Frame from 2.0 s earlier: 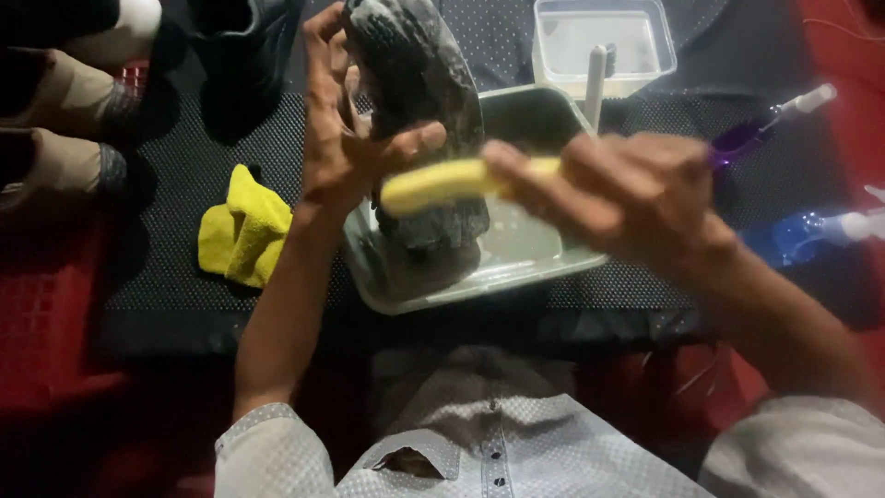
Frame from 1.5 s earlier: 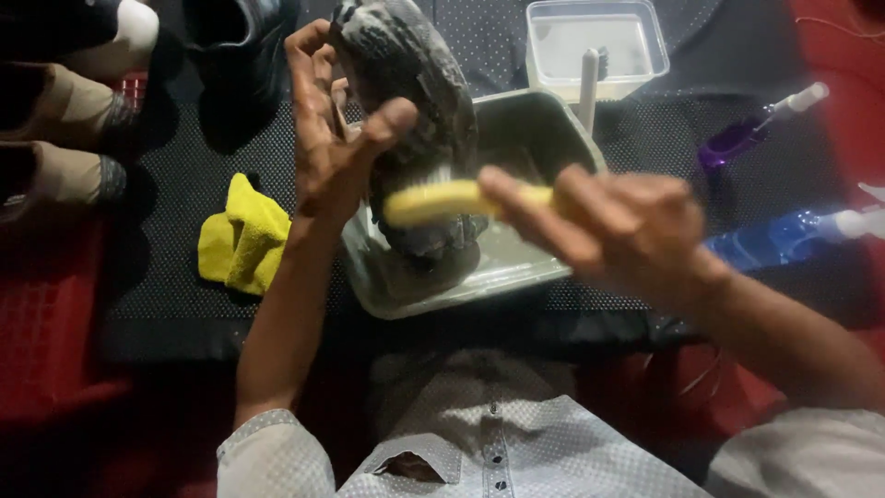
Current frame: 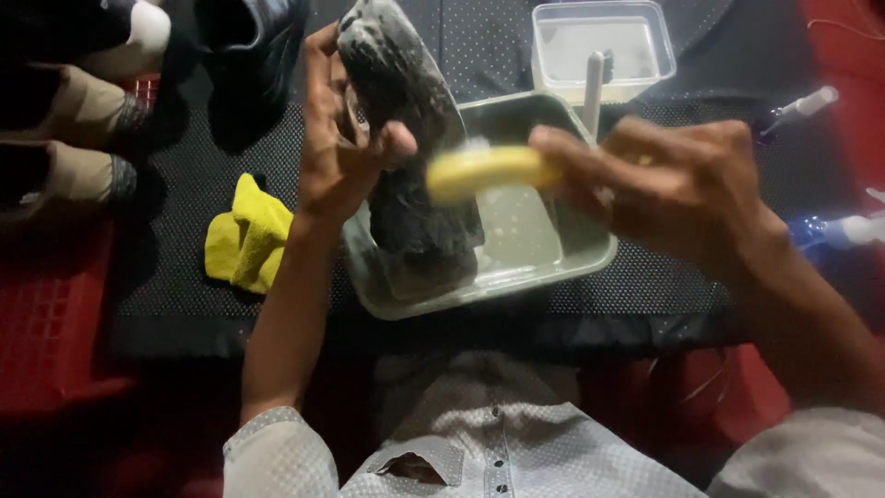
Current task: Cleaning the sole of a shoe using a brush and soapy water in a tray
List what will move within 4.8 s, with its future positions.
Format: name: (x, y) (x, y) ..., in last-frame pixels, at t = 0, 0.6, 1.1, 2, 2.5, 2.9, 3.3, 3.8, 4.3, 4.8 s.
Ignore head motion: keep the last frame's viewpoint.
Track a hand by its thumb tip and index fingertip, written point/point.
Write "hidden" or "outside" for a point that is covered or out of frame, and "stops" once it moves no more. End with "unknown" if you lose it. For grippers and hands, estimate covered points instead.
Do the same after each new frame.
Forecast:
soapy black shoe: (411, 131) (437, 138) (438, 132) (425, 146) (435, 143) (436, 151) (443, 146) (441, 135) (453, 152) (450, 149)
yellow scrub brush: (523, 166) (518, 124) (532, 137) (476, 233) (515, 225) (516, 175) (519, 162) (526, 226) (644, 207) (645, 246)
left hand: (421, 145)/(364, 30) (470, 165)/(373, 35) (460, 174)/(403, 23) (411, 218)/(382, 97) (439, 202)/(416, 82) (463, 191)/(414, 62) (465, 184)/(432, 70) (454, 182)/(425, 68) (404, 241)/(428, 62) (382, 230)/(383, 56)
right hand: (562, 184)/(547, 143) (545, 167)/(553, 109) (556, 190)/(569, 132) (499, 265)/(512, 213) (539, 250)/(556, 204) (549, 221)/(575, 168) (546, 215)/(561, 154) (544, 263)/(554, 211) (643, 238)/(661, 197) (858, 278)/(870, 287)

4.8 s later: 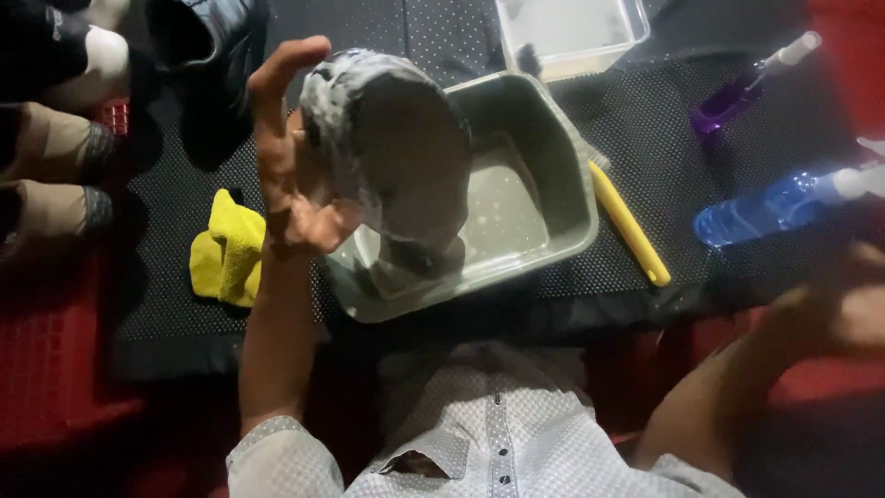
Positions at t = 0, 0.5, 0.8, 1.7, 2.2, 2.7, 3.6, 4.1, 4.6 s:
soapy black shoe: (394, 149) (386, 149) (394, 140) (379, 135) (370, 134) (373, 128) (365, 129) (361, 134) (377, 139)
yellow scrub brush: (628, 224) (628, 224) (628, 224) (628, 224) (628, 224) (628, 224) (590, 30) (616, 23) (424, 104)
blue spray bottle: (780, 206) (796, 223) (637, 346) (662, 294) (752, 191) stops
left hand: (332, 240)/(312, 61) (325, 209)/(310, 56) (312, 217)/(322, 46) (319, 163)/(297, 35) (320, 165)/(278, 33) (322, 160)/(280, 29) (320, 159)/(282, 31) (310, 158)/(282, 34) (299, 133)/(281, 31)
right hand: (850, 239)/(863, 247) (790, 188)/(817, 193) (593, 344)/(627, 277) (665, 273)/(750, 213) (747, 156)/(864, 154) (681, 232)/(711, 216) (609, 50)/(606, 53) (630, 40)/(624, 25) (500, 107)/(481, 64)

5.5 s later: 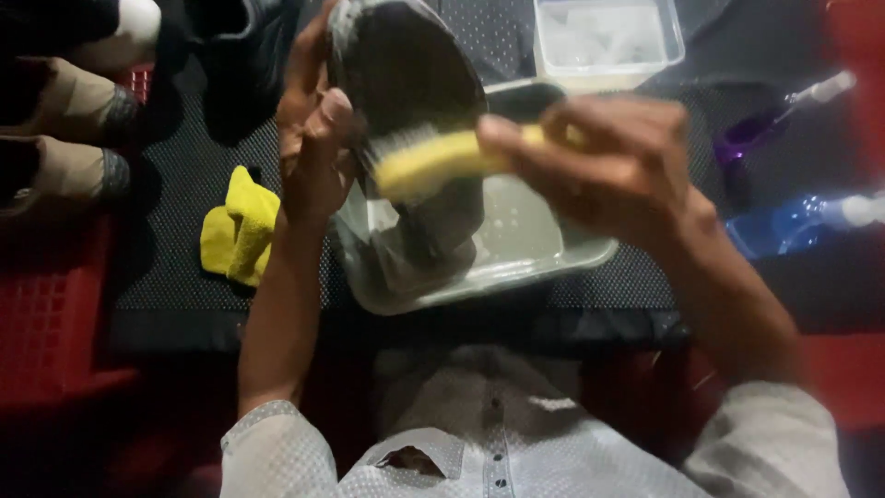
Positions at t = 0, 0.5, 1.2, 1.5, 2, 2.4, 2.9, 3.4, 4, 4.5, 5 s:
soapy black shoe: (415, 119) (420, 124) (420, 125) (433, 125) (436, 127) (421, 124) (416, 124) (421, 123) (423, 116) (416, 109) (411, 109)
yellow scrub brush: (473, 152) (462, 103) (522, 137) (496, 54) (504, 93) (515, 110) (526, 98) (534, 111) (494, 241) (522, 199) (505, 183)
left hand: (329, 110)/(336, 9) (342, 105)/(338, 2) (371, 134)/(354, 13) (382, 130)/(363, 12) (369, 126)/(363, 12) (350, 118)/(341, 8) (344, 127)/(333, 3) (351, 124)/(347, 4) (342, 111)/outside (341, 94)/outside (336, 104)/outside
right hand: (510, 154)/(498, 130) (500, 126)/(504, 87) (545, 177)/(554, 129) (533, 121)/(550, 57) (533, 120)/(541, 78) (541, 134)/(541, 95) (557, 122)/(553, 86) (556, 134)/(564, 100) (523, 242)/(490, 218) (545, 201)/(530, 181) (523, 196)/(513, 176)

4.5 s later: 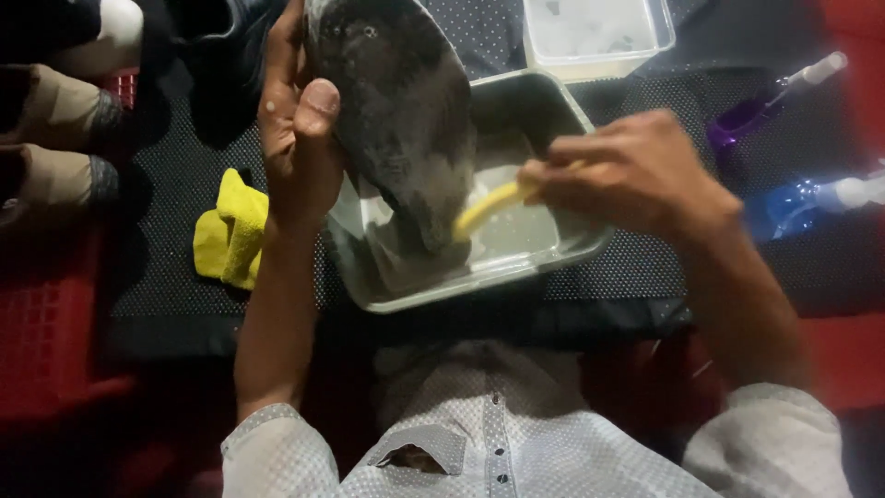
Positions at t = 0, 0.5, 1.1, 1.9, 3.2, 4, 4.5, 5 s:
soapy black shoe: (398, 108) (393, 108) (399, 107) (405, 118) (425, 110) (432, 112) (431, 101) (434, 102)
yellow scrub brush: (512, 194) (493, 178) (511, 234) (508, 148) (515, 153) (571, 100) (570, 130) (574, 135)
left hand: (320, 96)/outside (315, 106)/outside (326, 96)/outside (325, 107)/outside (360, 71)/outside (372, 49)/outside (368, 38)/outside (368, 41)/outside
right hand: (535, 195)/(519, 176) (512, 191)/(501, 171) (535, 234)/(532, 209) (537, 162)/(529, 131) (550, 169)/(526, 128) (608, 124)/(594, 95) (607, 133)/(593, 108) (607, 137)/(594, 106)

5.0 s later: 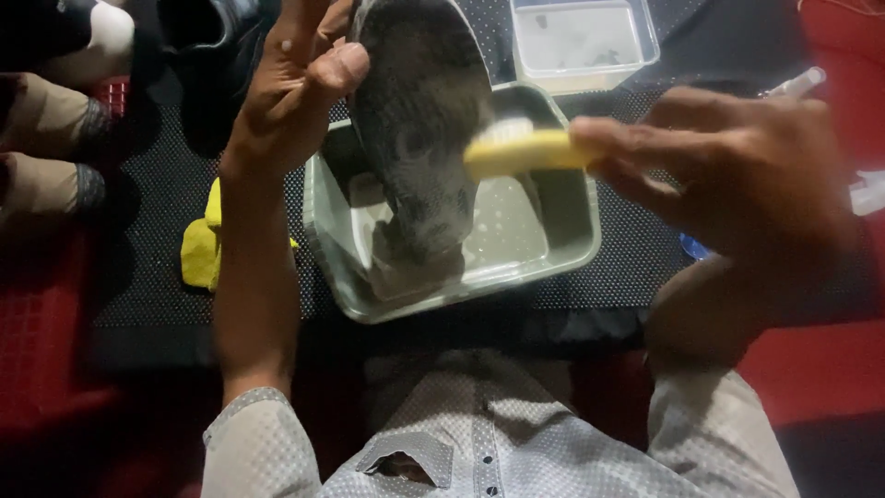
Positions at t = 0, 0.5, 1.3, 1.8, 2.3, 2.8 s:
soapy black shoe: (422, 113) (426, 117) (444, 122) (444, 119) (438, 120) (438, 123)
yellow scrub brush: (560, 148) (554, 169) (524, 136) (487, 166) (494, 177) (516, 172)
left hand: (357, 53)/outside (359, 64)/outside (379, 70)/(420, 0) (378, 70)/outside (372, 65)/outside (371, 64)/outside
right hand: (592, 150)/(579, 120) (581, 179)/(565, 143) (548, 154)/(552, 113) (521, 179)/(515, 149) (535, 191)/(512, 176) (543, 188)/(524, 171)

